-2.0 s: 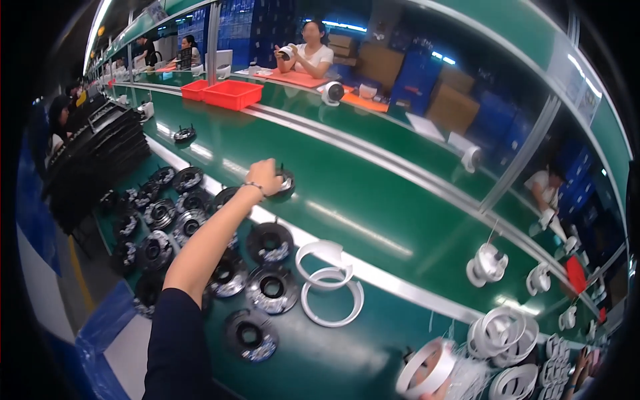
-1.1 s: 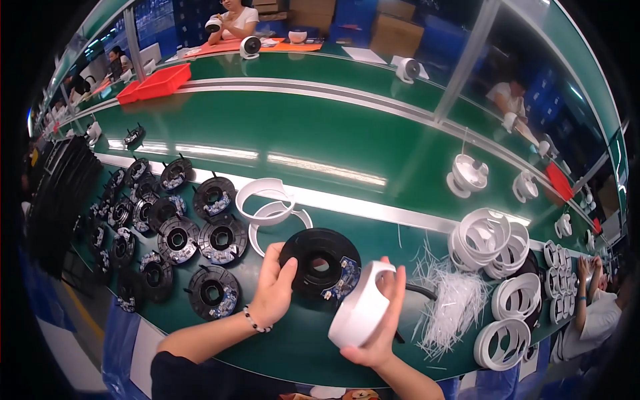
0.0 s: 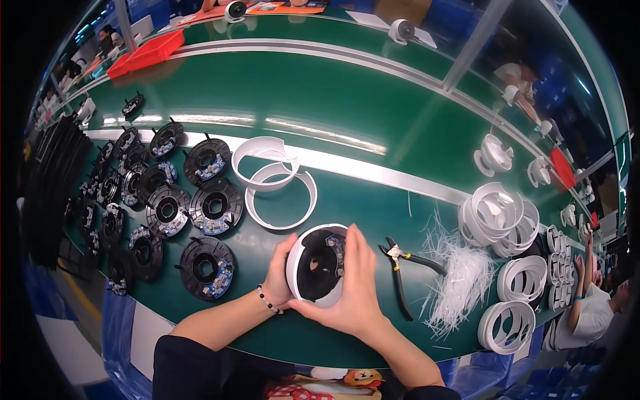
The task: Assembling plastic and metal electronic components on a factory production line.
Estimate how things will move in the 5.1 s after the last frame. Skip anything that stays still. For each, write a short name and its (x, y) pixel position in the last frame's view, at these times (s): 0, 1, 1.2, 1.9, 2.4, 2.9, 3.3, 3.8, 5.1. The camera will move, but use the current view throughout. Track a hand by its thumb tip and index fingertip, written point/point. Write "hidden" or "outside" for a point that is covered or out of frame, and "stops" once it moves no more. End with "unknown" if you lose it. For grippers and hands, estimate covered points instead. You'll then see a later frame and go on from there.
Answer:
black disc with circuit board: (320, 264) (334, 264) (332, 270) (374, 129) (446, 153) stops
white plastic ring: (318, 265) (329, 266) (334, 271) (375, 127) (446, 151) stops
black disc with circuit board: (207, 162) (207, 162) (207, 162) (207, 162) (207, 162) (207, 162) (204, 164) (274, 153) (289, 240)
white plastic ring: (265, 163) (265, 163) (265, 163) (265, 163) (280, 156) (427, 252) (409, 260) (389, 264) (290, 242)
left hand: (292, 229)/(333, 235) (297, 266)/(337, 226) (275, 245)/(326, 220) (355, 115)/(352, 118) (275, 134)/(283, 121) (415, 309)/(453, 273) (209, 159)/(198, 135) (270, 159)/(258, 142) (251, 212)/(303, 212)
right hand: (297, 301)/(357, 227) (293, 294)/(367, 224) (293, 303)/(380, 221) (347, 295)/(375, 259) (347, 311)/(402, 255) (446, 294)/(438, 223) (427, 302)/(427, 217) (390, 304)/(408, 216) (291, 296)/(323, 197)

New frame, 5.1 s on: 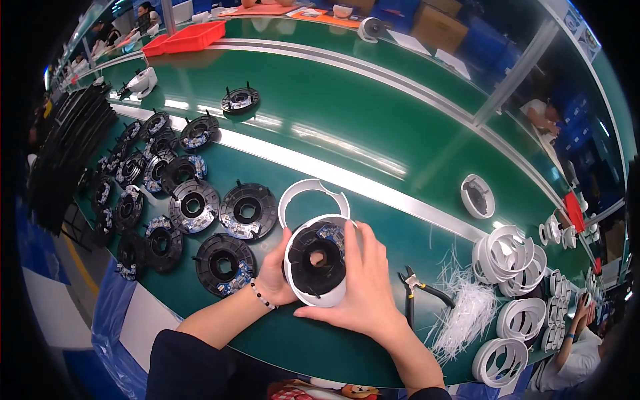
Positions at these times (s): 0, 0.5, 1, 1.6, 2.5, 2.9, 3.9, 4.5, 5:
black disc with circuit board: (318, 258) (313, 262) (313, 258) (396, 189) (474, 204) stops
white plastic ring: (319, 260) (312, 261) (313, 259) (399, 188) (475, 203) stops
black disc with circuit board: (240, 101) (240, 101) (240, 101) (240, 101) (301, 116) (309, 108) (326, 250) (321, 250) (315, 254)
white plastic ring: (314, 206) (314, 206) (314, 206) (314, 206) (329, 253) (341, 256) (337, 245) (329, 249) (315, 252)
left hand: (281, 223)/(329, 229) (266, 231)/(334, 233) (289, 249)/(329, 240) (347, 143)/(364, 157) (291, 106)/(281, 95) (301, 109)/(298, 98) (272, 205)/(332, 207) (276, 213)/(329, 215) (278, 210)/(325, 211)
right hand: (308, 309)/(355, 221) (304, 305)/(351, 220) (292, 292)/(351, 220) (353, 303)/(400, 256) (339, 277)/(334, 259) (304, 273)/(358, 221) (301, 273)/(381, 206) (299, 279)/(366, 212) (290, 282)/(357, 208)

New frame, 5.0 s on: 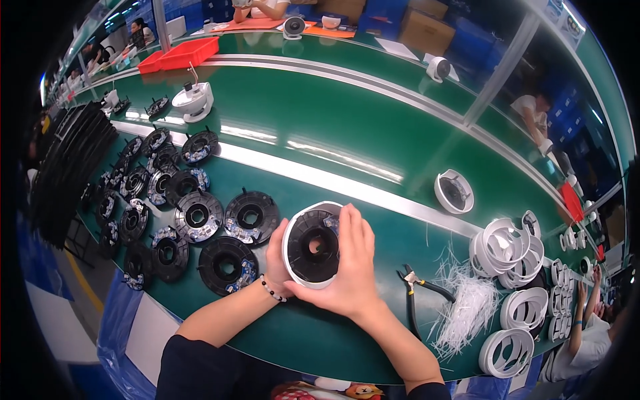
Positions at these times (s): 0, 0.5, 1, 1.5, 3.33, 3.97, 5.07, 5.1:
black disc with circuit board: (316, 246) (296, 235) (270, 236) (379, 192) (420, 169) stops
white plastic ring: (316, 245) (306, 237) (293, 238) (358, 186) (448, 179) stops
black disc with circuit board: (251, 216) (251, 216) (251, 216) (251, 216) (281, 206) (286, 242) (256, 241) (255, 242)
white plastic ring: (503, 243) (503, 243) (503, 243) (503, 243) (333, 288) (306, 242) (253, 242) (252, 242)
left hand: (280, 215)/(324, 214) (262, 210)/(320, 209) (268, 222)/(310, 212) (326, 154)/(348, 165) (269, 221)/(268, 204) (283, 274)/(309, 232) (246, 223)/(298, 224) (247, 226)/(297, 225)
right hand: (294, 280)/(352, 208) (286, 271)/(341, 198) (278, 276)/(327, 201) (352, 283)/(407, 225) (330, 316)/(348, 256) (293, 275)/(350, 207) (265, 291)/(307, 208) (264, 291)/(308, 208)

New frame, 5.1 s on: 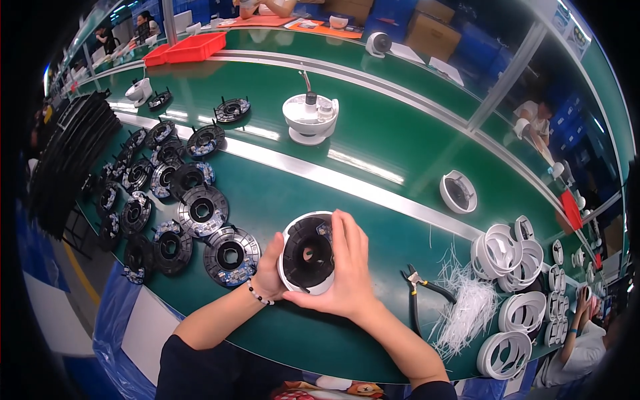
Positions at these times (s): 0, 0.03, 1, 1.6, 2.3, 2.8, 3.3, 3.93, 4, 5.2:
black disc with circuit board: (310, 253) (309, 254) (431, 170) (507, 222) stops
white plastic ring: (309, 254) (308, 255) (434, 170) (507, 222) stops
white camera base with wires: (310, 117) (310, 117) (310, 117) (353, 128) (380, 153) (382, 278) (389, 278) (450, 173) stops
black and yellow cutting pliers: (420, 288) (420, 288) (420, 288) (400, 291) (453, 297) (407, 267) (383, 257) (385, 357) (376, 356) (363, 315)
black disc with circuit board: (231, 111) (231, 111) (231, 111) (231, 111) (231, 111) (231, 111) (231, 111) (231, 111) (231, 111) (365, 149)
left hand: (275, 226)/(323, 228) (276, 229)/(322, 228) (400, 151)/(406, 155) (332, 122)/(332, 129) (352, 151)/(354, 147) (348, 271)/(346, 245) (348, 257)/(361, 254) (422, 220)/(459, 176) (395, 221)/(417, 178) (353, 138)/(339, 133)
right hand: (292, 292)/(338, 214) (290, 292)/(339, 215) (373, 340)/(407, 295) (402, 320)/(422, 286) (454, 301)/(465, 283) (431, 277)/(425, 250) (413, 264)/(410, 249) (406, 365)/(396, 338) (394, 366)/(386, 339) (512, 269)/(516, 276)

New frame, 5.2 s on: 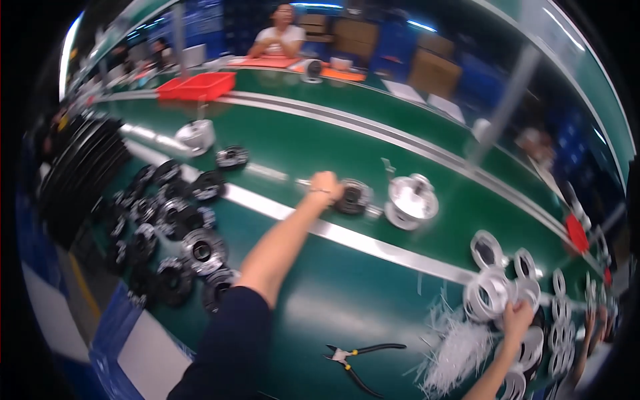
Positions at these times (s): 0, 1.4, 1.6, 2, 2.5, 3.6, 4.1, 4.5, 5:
black disc with circuit board: (351, 197) (280, 274) (286, 288) (263, 288) (266, 289) (277, 295) (380, 271) (408, 220) (434, 236)
white plastic ring: (494, 293) (352, 269) (303, 287) (275, 289) (278, 292) (280, 295) (379, 267) (409, 219) (435, 235)
black disc with circuit board: (232, 157) (232, 157) (232, 157) (232, 157) (232, 157) (232, 157) (232, 157) (232, 157) (352, 197)
left hand: (340, 187)/(328, 183) (290, 286)/(288, 256) (292, 286)/(296, 261) (263, 257)/(301, 260) (271, 261)/(304, 265) (268, 268)/(306, 272) (344, 219)/(369, 227) (389, 198)/(389, 203) (311, 184)/(313, 167)
right hand: (512, 302)/(516, 309) (345, 299)/(392, 234) (308, 325)/(342, 248) (286, 327)/(316, 248) (290, 328)/(302, 259) (283, 328)/(316, 262) (342, 321)/(411, 265) (355, 394)/(376, 350) (497, 313)/(495, 302)

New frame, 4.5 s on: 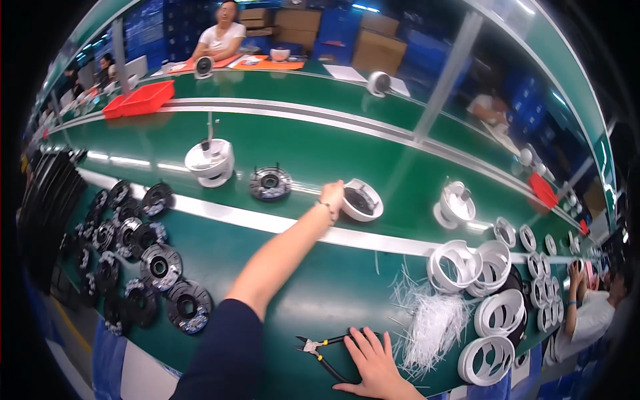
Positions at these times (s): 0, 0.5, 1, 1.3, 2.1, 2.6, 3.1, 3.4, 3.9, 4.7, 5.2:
black disc with circuit board: (359, 201) (385, 214) stops
white plastic ring: (361, 200) (386, 212) stops
black disc with circuit board: (270, 184) (282, 183) (284, 211) (257, 247) (255, 271) (237, 285) (239, 286) (236, 287) (236, 287) (244, 280) (248, 186)
white plastic ring: (455, 265) (456, 265) (371, 276) (325, 286) (267, 269) (257, 278) (249, 285) (242, 289) (236, 289) (242, 281) (249, 185)
left hand: (344, 181)/(346, 186) (264, 179)/(265, 162) (264, 214)/(265, 200) (237, 258)/(232, 239) (255, 300)/(249, 259) (208, 256)/(247, 252) (206, 258)/(248, 251) (206, 258)/(238, 245) (194, 257)/(241, 255) (221, 253)/(238, 259) (227, 173)/(235, 175)
right hand: (340, 386)/(351, 339) (475, 284)/(471, 272) (399, 288)/(401, 281) (337, 288)/(346, 280) (252, 297)/(292, 235) (245, 314)/(273, 238) (236, 324)/(263, 248) (231, 325)/(253, 245) (224, 325)/(247, 240) (229, 319)/(255, 235) (309, 383)/(323, 326)

